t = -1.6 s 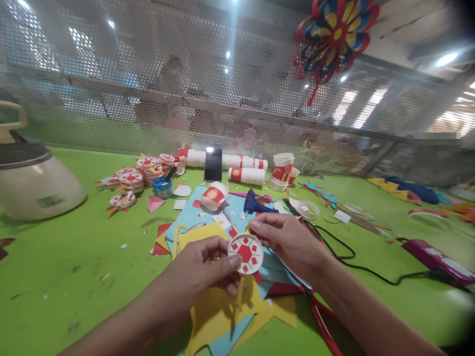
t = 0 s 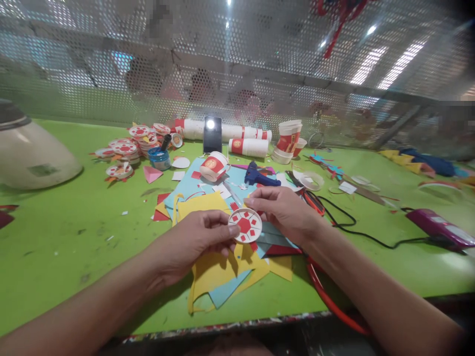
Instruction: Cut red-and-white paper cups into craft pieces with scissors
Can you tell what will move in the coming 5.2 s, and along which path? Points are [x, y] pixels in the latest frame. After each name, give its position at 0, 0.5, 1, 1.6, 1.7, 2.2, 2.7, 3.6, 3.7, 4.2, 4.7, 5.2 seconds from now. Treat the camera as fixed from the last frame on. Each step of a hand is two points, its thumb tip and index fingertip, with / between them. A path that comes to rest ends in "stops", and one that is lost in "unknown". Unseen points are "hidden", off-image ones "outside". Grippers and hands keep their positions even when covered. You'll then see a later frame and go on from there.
paper-cup turtle with yellow head and tail: [245, 225] [245, 220] [242, 221] [242, 224] [242, 226] [245, 225] [239, 226] [225, 215] [229, 203] [221, 196] stops
left hand: [245, 226]/[243, 234] [251, 239]/[246, 221] [245, 241]/[240, 214] [238, 216]/[242, 222] [245, 222]/[242, 226] [245, 224]/[242, 221] [236, 216]/[243, 217] [199, 185]/[210, 193] [203, 192]/[214, 196] [221, 191]/[227, 199] [221, 190]/[221, 205] [219, 190]/[223, 204]
right hand: [243, 202]/[250, 206] [246, 199]/[251, 204] [244, 203]/[249, 207] [241, 206]/[245, 211] [241, 207]/[247, 211] [245, 205]/[254, 211] [249, 200]/[246, 204] [238, 216]/[236, 206] [244, 205]/[243, 199] [232, 212]/[229, 213] [228, 222]/[230, 231] [228, 224]/[236, 235]

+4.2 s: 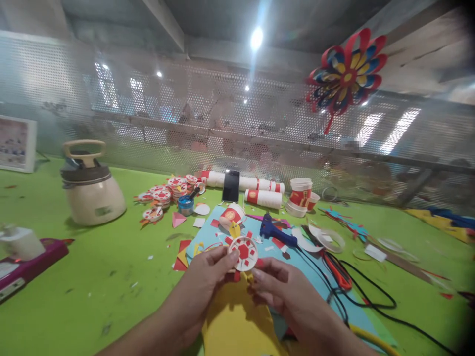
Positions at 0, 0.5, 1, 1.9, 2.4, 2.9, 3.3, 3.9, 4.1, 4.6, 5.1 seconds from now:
paper-cup turtle with yellow head and tail: [243, 254] [246, 256] [246, 256] [248, 259] [268, 301] [270, 309] [272, 312] [270, 305] [260, 280] [248, 260] [249, 262]
left hand: [245, 251]/[248, 259] [245, 251]/[244, 265] [244, 251]/[246, 264] [246, 249]/[254, 264] [268, 288]/[268, 304] [273, 299]/[267, 307] [273, 301]/[270, 311] [266, 296]/[267, 305] [257, 272]/[264, 281] [248, 253]/[255, 258] [247, 255]/[254, 262]
right hand: [253, 273]/[249, 272] [249, 283]/[249, 294] [249, 286]/[256, 300] [245, 294]/[256, 306] [266, 262]/[272, 274] [265, 268]/[278, 285] [270, 269]/[277, 283] [283, 243]/[278, 266] [279, 245]/[276, 270] [251, 304]/[254, 320] [249, 302]/[257, 320]

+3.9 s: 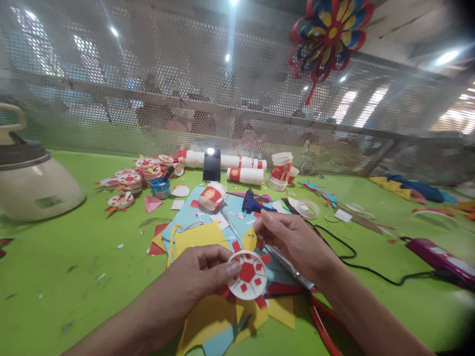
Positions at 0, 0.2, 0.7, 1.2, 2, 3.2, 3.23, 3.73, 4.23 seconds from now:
paper-cup turtle with yellow head and tail: [247, 275] [236, 254] [223, 235] [225, 237] [225, 238] [224, 238] [223, 239] [223, 239] [210, 232]
left hand: [243, 267]/[245, 275] [232, 247]/[241, 253] [221, 228]/[230, 233] [221, 230]/[230, 237] [219, 229]/[231, 239] [221, 232]/[230, 237] [221, 232]/[231, 238] [223, 235]/[230, 238] [213, 227]/[211, 227]
right hand: [260, 214]/[256, 237] [256, 217]/[254, 242] [227, 277]/[232, 291] [225, 275]/[235, 290] [224, 270]/[231, 293] [224, 272]/[231, 295] [224, 272]/[231, 294] [222, 271]/[231, 291] [227, 260]/[238, 276]

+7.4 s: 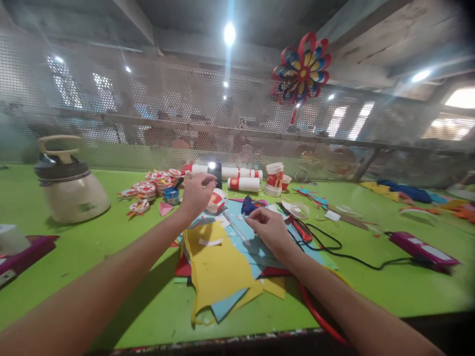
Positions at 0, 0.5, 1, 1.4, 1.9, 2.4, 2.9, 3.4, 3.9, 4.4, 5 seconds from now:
cut red-and-white paper cup: [216, 201] [216, 201] [216, 201] [216, 201] [216, 201] [216, 201] [216, 201] [216, 201] [214, 202] [266, 174] [285, 156]
left hand: [214, 184]/[217, 181] [193, 196]/[196, 192] [203, 206]/[208, 201] [209, 213]/[216, 211] [213, 221]/[216, 223] [216, 224]/[215, 230] [216, 224]/[215, 230] [215, 223]/[214, 230] [216, 225]/[215, 232] stops
right hand: [245, 216]/[246, 220] [240, 220]/[240, 219] [238, 225]/[238, 221] [242, 218]/[243, 216] [252, 175]/[253, 170] [245, 181]/[246, 176] [243, 184]/[242, 178] [223, 186]/[220, 180] [212, 204]/[209, 198] [261, 174]/[260, 171] [287, 152]/[289, 149]

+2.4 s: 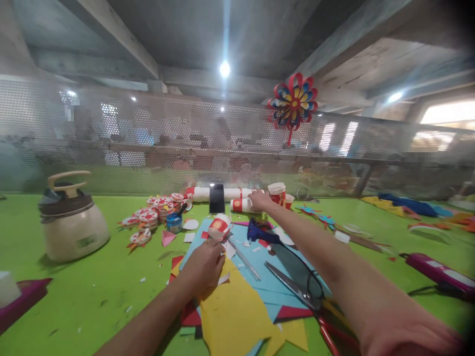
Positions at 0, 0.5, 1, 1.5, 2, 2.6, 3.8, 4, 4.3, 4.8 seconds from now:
cut red-and-white paper cup: [220, 227] [220, 227] [220, 227] [220, 228] [270, 196] [287, 175] [270, 172] [274, 178] [277, 181] hidden
right hand: [250, 202]/[249, 197] [247, 205]/[246, 200] [229, 211]/[225, 203] [218, 231]/[214, 224] [266, 196]/[264, 192] [288, 173]/[290, 169] [266, 169]/[266, 166] [266, 174]/[266, 171] [267, 178]/[267, 176] unknown

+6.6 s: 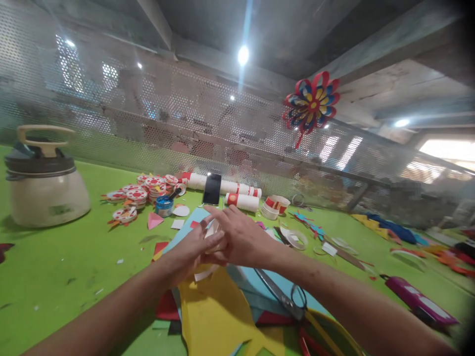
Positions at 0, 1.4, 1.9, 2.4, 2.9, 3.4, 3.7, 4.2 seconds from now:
cut red-and-white paper cup: [213, 231] [291, 185] [278, 189] [281, 190] [276, 197] stops
stack of cut red-and-white paper cups: [215, 240] [287, 189] [275, 200] [277, 201] [273, 206] [272, 207] [274, 205] [275, 202]
left hand: [226, 231]/[222, 212] [214, 224]/[218, 230] [229, 238]/[227, 250] [228, 250]/[226, 259] [228, 252]/[226, 260] [226, 252]/[224, 261] [223, 252]/[224, 263] [223, 248]/[225, 256]
right hand: [212, 255]/[202, 211] [286, 184]/[290, 176] [274, 188]/[275, 186] [276, 191]/[277, 189] [272, 197]/[273, 193] [272, 196]/[273, 193] [274, 188]/[275, 184] [244, 202]/[245, 197]

